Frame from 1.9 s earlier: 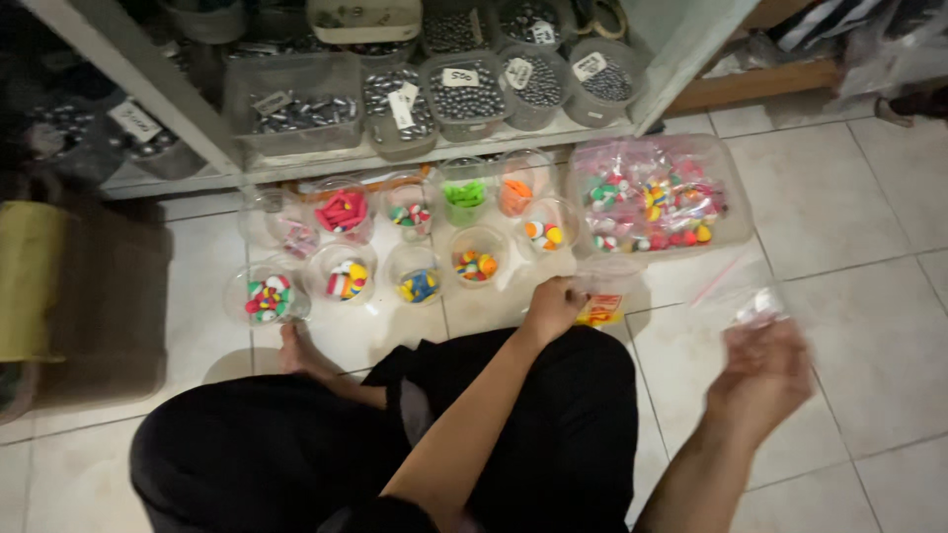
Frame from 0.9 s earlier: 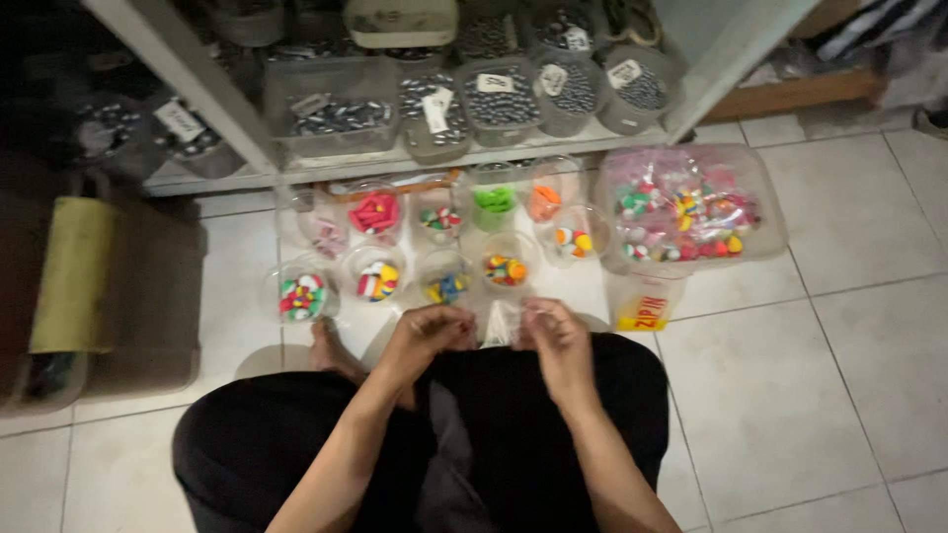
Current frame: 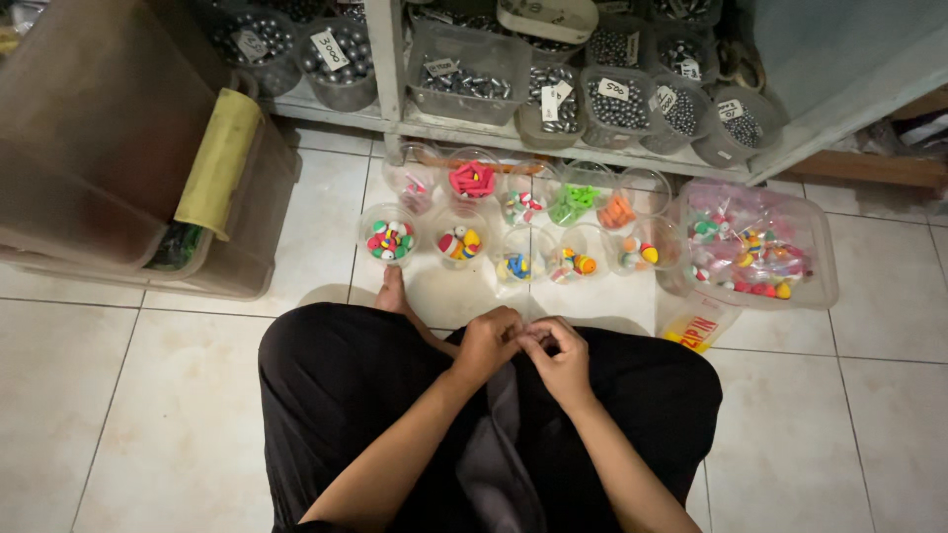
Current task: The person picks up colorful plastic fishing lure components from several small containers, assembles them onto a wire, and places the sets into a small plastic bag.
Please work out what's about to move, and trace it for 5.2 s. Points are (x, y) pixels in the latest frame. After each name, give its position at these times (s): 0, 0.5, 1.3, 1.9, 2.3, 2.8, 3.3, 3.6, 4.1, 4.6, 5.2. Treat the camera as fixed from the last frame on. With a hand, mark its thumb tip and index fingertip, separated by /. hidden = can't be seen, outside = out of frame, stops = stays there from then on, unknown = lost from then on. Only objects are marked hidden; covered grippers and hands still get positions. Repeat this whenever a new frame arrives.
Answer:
small clear zip bag: (526, 332) (535, 313) (514, 281) (502, 259) (507, 275) (504, 271) (503, 262) (502, 259) (501, 260) (500, 277) (499, 262)
orange and yellow fishing float: hidden hidden hidden hidden hidden hidden hidden hidden (588, 248) (499, 270) (493, 270)
left hand: (529, 337)/(516, 336) (513, 308)/(505, 314) (523, 298)/(520, 262) (519, 273)/(508, 240) (524, 288)/(518, 252) (520, 289)/(508, 245) (520, 278)/(504, 240) (521, 277)/(504, 239) (519, 279)/(503, 241) (516, 285)/(509, 248) (522, 276)/(505, 237)
right hand: (519, 337)/(527, 327) (551, 320)/(555, 319) (536, 286)/(523, 268) (586, 269)/(591, 258) (507, 271)/(524, 258) (484, 286)/(489, 280) (591, 260)/(594, 255) (586, 252)/(594, 254) (591, 248)/(595, 243) (508, 277)/(507, 262) (582, 263)/(583, 261)

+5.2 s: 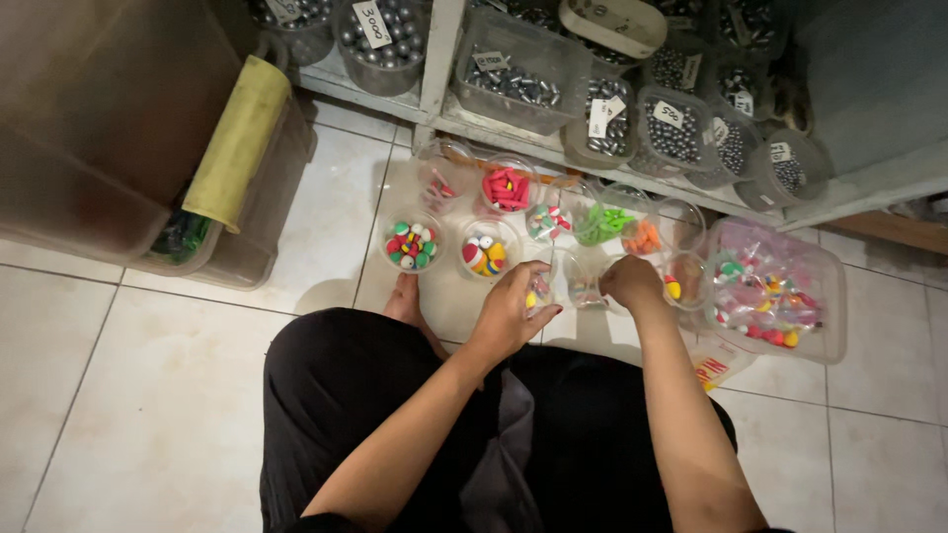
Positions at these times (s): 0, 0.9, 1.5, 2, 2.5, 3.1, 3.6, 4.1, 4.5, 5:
small clear zip bag: (538, 292) (539, 290) (534, 303) (535, 304) (540, 303) (545, 328) (547, 326) (543, 327) (548, 333) (554, 332)
orange and yellow fishing float: (530, 299) (533, 300) hidden hidden (523, 309) (533, 340) (529, 340) (524, 339) (532, 344) (541, 340)
blue, green and white fishing float: hidden (623, 269) (531, 304) (536, 300) (542, 296) hidden hidden hidden hidden (556, 332)
left hand: (559, 309)/(548, 267) (563, 315)/(548, 265) (540, 325)/(548, 272) (550, 320)/(549, 270) (554, 327)/(555, 276) (554, 310)/(565, 299) (555, 309)/(567, 302) (551, 316)/(554, 301) (553, 317)/(556, 310) (562, 314)/(564, 310)
right hand: (604, 289)/(604, 286) (625, 280)/(623, 249) (538, 318)/(531, 311) (531, 335)/(526, 322) (563, 331)/(545, 274) (556, 325)/(547, 311) (581, 319)/(591, 295) (571, 323)/(575, 316) stops

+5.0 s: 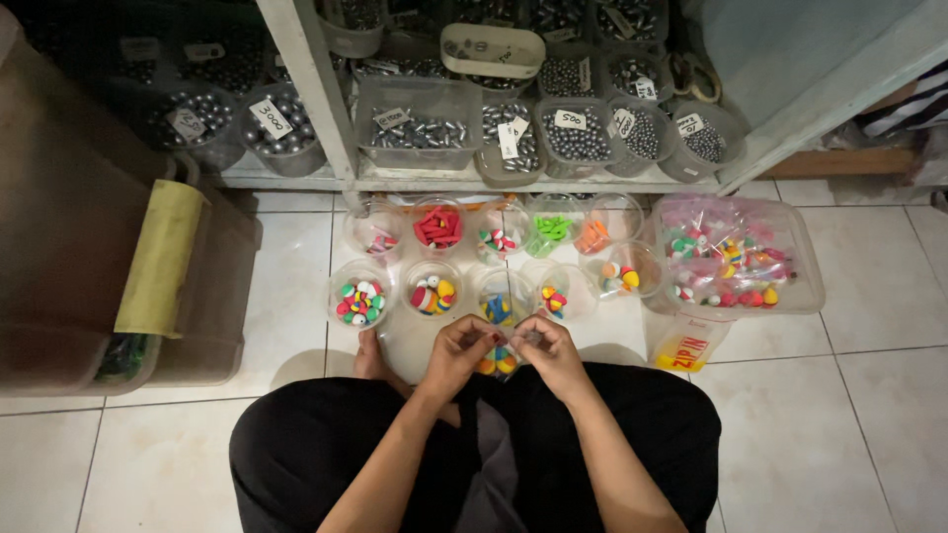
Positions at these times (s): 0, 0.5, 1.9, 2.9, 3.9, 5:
small clear zip bag: (501, 354) (505, 356) (735, 258) (739, 250) stops
pink and yellow fishing float: (507, 364) (514, 367) (741, 262) hidden hidden hidden
orange and yellow fishing float: (487, 366) (493, 370) (721, 260) hidden hidden hidden
blue, green and white fishing float: (499, 354) (499, 355) (730, 249) hidden hidden hidden
left hand: (501, 335)/(501, 331) (498, 338)/(501, 339) (468, 310)/(478, 292) (488, 309)/(499, 295) (489, 338)/(501, 326) (639, 343)/(641, 334)
right hand: (514, 342)/(512, 340) (516, 342)/(516, 339) (769, 247)/(769, 246) (729, 282)/(728, 280) (707, 346)/(716, 346) (721, 373)/(710, 362)

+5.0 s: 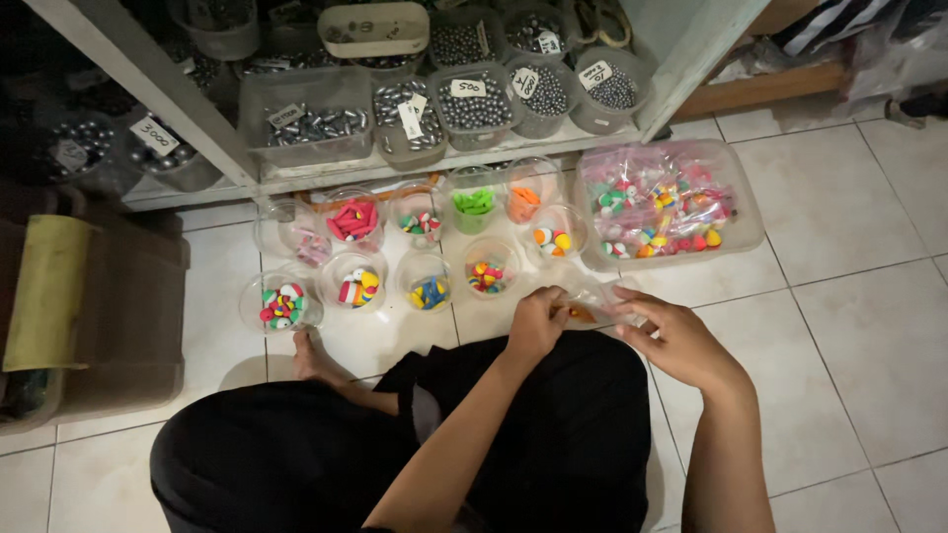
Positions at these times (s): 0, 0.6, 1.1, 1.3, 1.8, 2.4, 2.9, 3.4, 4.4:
ZIP IN pack of bags: (592, 308) (597, 309) (599, 306) (595, 305) (603, 305) (650, 285) (629, 288) stops
small clear zip bag: hidden hidden hidden hidden hidden hidden (625, 240) (429, 338) (412, 367)
left hand: (566, 310)/(567, 300) (567, 307)/(575, 303) (574, 302)/(580, 300) (573, 302)/(581, 303) (571, 310)/(577, 301) (551, 332)/(555, 306) (482, 331)/(492, 307) (405, 345)/(409, 334) (409, 365)/(409, 361)
right hand: (622, 330)/(615, 320) (637, 325)/(618, 317) (615, 313)/(604, 305) (615, 311)/(616, 309) (639, 288)/(639, 283) (682, 251)/(679, 245) (646, 243)/(644, 238) (431, 324)/(424, 323) (413, 351)/(411, 350)

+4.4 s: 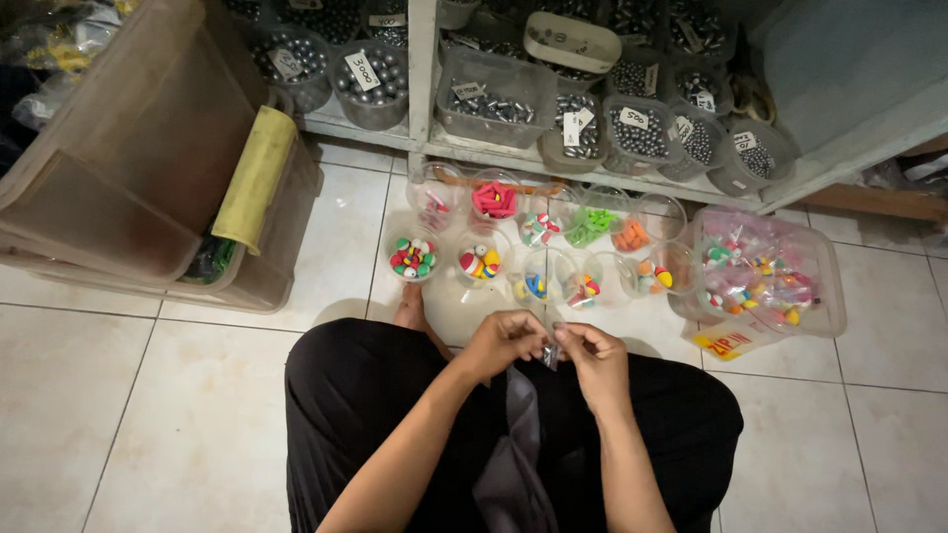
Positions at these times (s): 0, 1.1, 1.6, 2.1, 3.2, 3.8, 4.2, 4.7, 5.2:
small clear zip bag: (550, 345) (546, 327) (545, 328) (547, 316) (542, 312) (533, 327) (538, 316) stops
red and yellow fishing float: (664, 278) (664, 278) (664, 278) hidden (643, 273) (578, 298) (536, 314) stops
orange and white striped fishing float: hidden hidden hidden hidden hidden hidden hidden (654, 278) (595, 307)
left hand: (544, 343)/(545, 339) (554, 365)/(556, 303) (563, 350)/(549, 315) (566, 331)/(551, 302) (562, 326)/(546, 296) (547, 335)/(538, 304) (566, 324)/(544, 301) stops
right hand: (558, 331)/(555, 329) (560, 334)/(552, 327) (586, 319)/(575, 305) (667, 274)/(670, 271) (665, 289)/(655, 274) (534, 323)/(537, 321) (685, 269)/(681, 268) (659, 289)/(656, 280) (619, 317)/(610, 290)

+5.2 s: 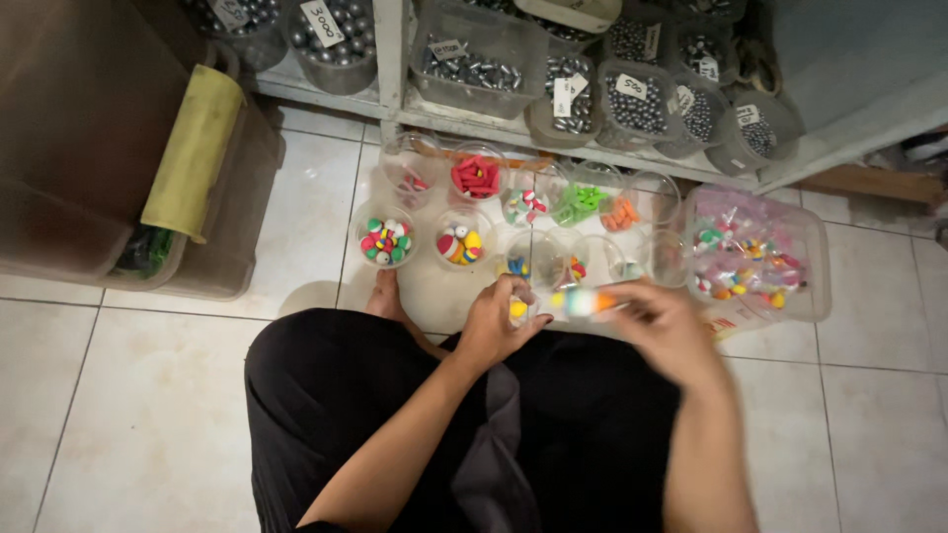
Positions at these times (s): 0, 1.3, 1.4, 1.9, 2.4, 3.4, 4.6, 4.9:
small clear zip bag: (520, 306) (518, 303) (516, 305) (535, 316) (526, 342) (529, 298) stops
red and yellow fishing float: (517, 309) (512, 305) (512, 308) (532, 320) (520, 347) (523, 305) stops
orange and white striped fishing float: (584, 302) (548, 289) (549, 290) (557, 301) (542, 318) (541, 281) (535, 286) (534, 285)
left hand: (546, 321)/(524, 293) (527, 321)/(532, 281) (529, 325)/(536, 274) (528, 336)/(531, 264) (536, 331)/(546, 306) (518, 316)/(527, 270) stops
right hand: (609, 314)/(599, 284) (564, 296)/(563, 280) (566, 298)/(565, 278) (571, 308)/(563, 285) (551, 322)/(545, 304) (545, 309)/(555, 297) (564, 284)/(564, 279) (570, 279)/(566, 276)

